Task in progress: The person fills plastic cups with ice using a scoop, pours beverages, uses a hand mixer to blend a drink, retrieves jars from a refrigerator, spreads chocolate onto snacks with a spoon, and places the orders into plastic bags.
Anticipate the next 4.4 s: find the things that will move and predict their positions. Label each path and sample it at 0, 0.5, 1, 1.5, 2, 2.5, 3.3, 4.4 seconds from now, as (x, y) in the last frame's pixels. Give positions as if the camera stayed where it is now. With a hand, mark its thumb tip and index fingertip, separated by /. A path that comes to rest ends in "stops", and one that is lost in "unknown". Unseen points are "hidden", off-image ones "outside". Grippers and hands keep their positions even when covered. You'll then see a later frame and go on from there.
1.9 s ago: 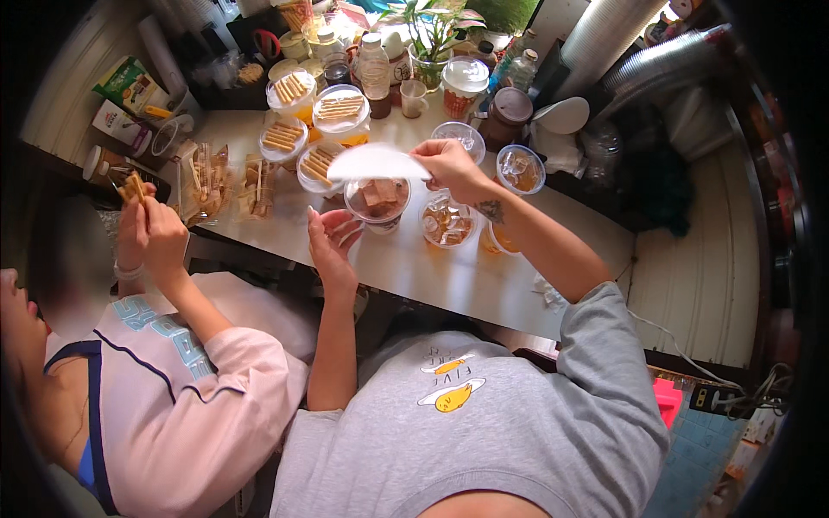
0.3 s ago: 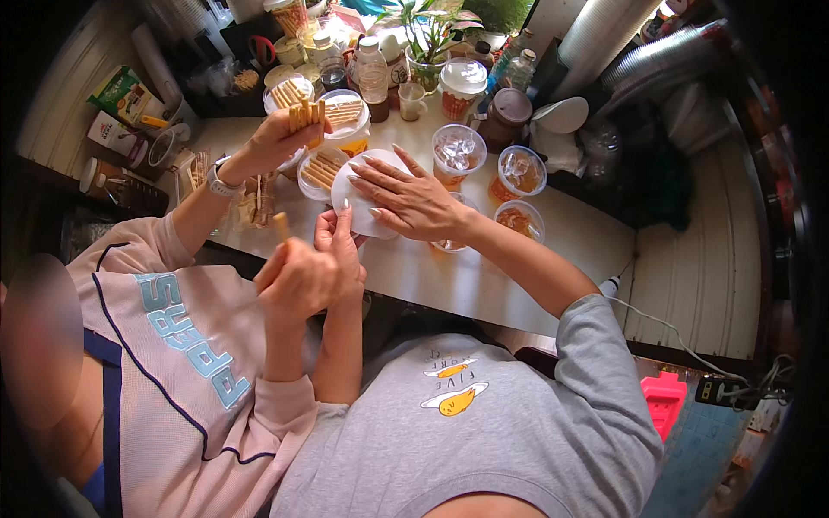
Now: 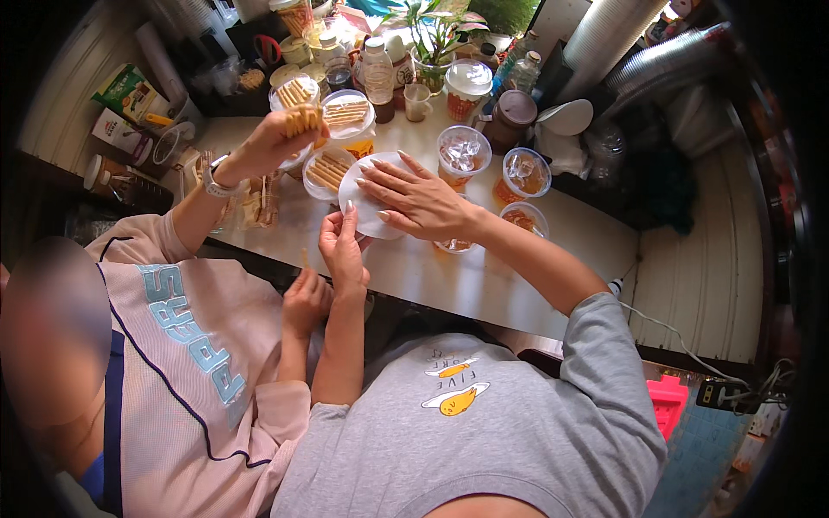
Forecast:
round white paper liner: (376, 194) (388, 193) (373, 197) (386, 193) (378, 192) (375, 204) (365, 209) (383, 193)
clear plastic cup lid: hidden hidden hidden hidden (389, 153) (362, 192) (367, 201) (382, 192)
left hand: (348, 207)/(347, 212) (343, 206)/(348, 204) (318, 216)/(321, 213) (343, 222)/(343, 224) (345, 218)/(347, 218) (360, 215)/(361, 218) (358, 208)/(368, 217) (321, 279)/(323, 274)
right hand: (384, 214)/(363, 181) (531, 155)/(536, 168) (618, 181)/(621, 156) (638, 173)/(649, 158) (416, 194)/(370, 142) (414, 215)/(358, 180) (409, 232)/(359, 195) (678, 127)/(679, 136)

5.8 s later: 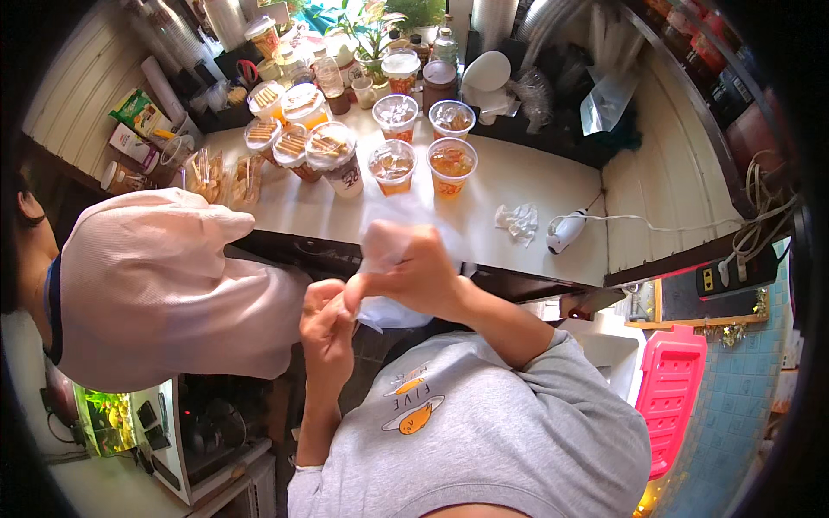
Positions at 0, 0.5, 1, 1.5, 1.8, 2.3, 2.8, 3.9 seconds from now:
translucent plastic carry bag: (392, 272) (305, 302) (298, 313) (348, 271) (337, 250) (364, 232) (395, 228) (396, 229)
round white paper liner: hidden hidden hidden (494, 49) (397, 168) (396, 184) (393, 183) (396, 192)
round white paper liner: hidden hidden hidden (488, 42) (400, 161) (405, 122) (391, 113) (391, 113)
round white paper liner: hidden hidden hidden (497, 59) (476, 106) stops
left hand: (356, 305)/(360, 301) (235, 325)/(242, 321) (362, 260)/(359, 250) (369, 230)/(357, 218) (400, 206)/(378, 183) (370, 196)/(369, 200) (369, 194)/(370, 202) (381, 198)/(382, 202)
right hand: (345, 288)/(382, 259) (462, 116)/(469, 115) (492, 61)/(485, 48) (516, 39)/(512, 35) (419, 141)/(414, 141) (428, 106)/(427, 107) (537, 97)/(539, 95) (420, 187)/(376, 159)

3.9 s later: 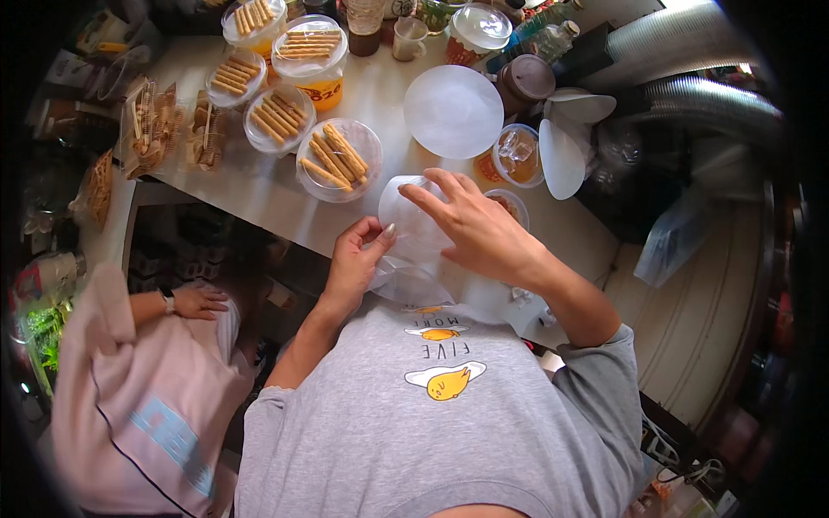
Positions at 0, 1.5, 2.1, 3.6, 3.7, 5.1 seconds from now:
translucent plastic carry bag: (404, 285) (391, 254) (378, 242) (387, 231) (392, 228) (445, 283)
round white paper liner: (414, 220) (415, 199) stops
round white paper liner: (453, 111) (453, 111) (438, 113) (429, 111) (449, 106) (452, 108)
round white paper liner: (561, 158) (561, 158) (561, 158) (561, 158) (561, 158) (486, 213)
clear plastic cup lid: (425, 215) (413, 199) stops
clear plastic cup lid: hidden hidden (641, 129) (433, 107) (453, 103) (453, 106)
left hand: (395, 231)/(394, 234) (430, 169)/(421, 177) (410, 142)/(421, 159) (418, 121)/(430, 133) (419, 123)/(433, 136) (455, 238)/(451, 242)
right hand: (452, 245)/(410, 191) (613, 190)/(624, 171) (627, 167)/(664, 118) (454, 137)/(426, 81) (459, 125)/(449, 64) (609, 187)/(612, 178)

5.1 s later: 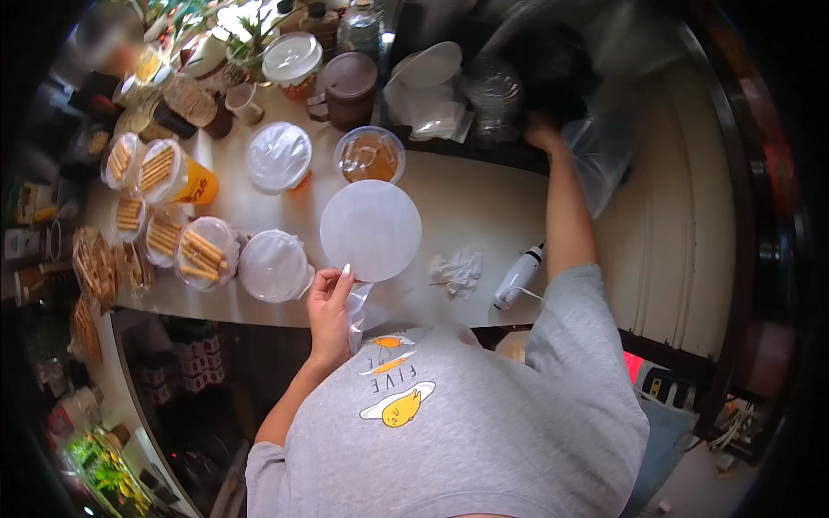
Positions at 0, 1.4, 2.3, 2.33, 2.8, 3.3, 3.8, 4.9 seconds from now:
translucent plastic carry bag: (355, 315) (365, 326) (361, 321) (365, 320) (335, 337) (337, 302) (343, 290) (356, 289)
round white paper liner: (370, 231) (375, 261) (368, 267) (369, 267) (396, 279) stops
round white paper liner: hidden hidden hidden hidden hidden (414, 66) (363, 157) (362, 166)
clear plastic cup lid: hidden (361, 254) (360, 261) (361, 261) (396, 279) stops
left hand: (347, 269)/(347, 274) (360, 283)/(366, 287) (349, 275)/(359, 288) (350, 276)/(360, 288) (327, 285)/(332, 294) (356, 218)/(354, 222) (345, 190)/(347, 200) (343, 185)/(346, 191)
right hand: (526, 131)/(527, 120) (397, 286)/(352, 246) (382, 281)/(347, 245) (383, 282)/(347, 244) (431, 161)/(434, 129) (448, 80)/(445, 76) (519, 103)/(524, 105) (398, 188)/(349, 140)

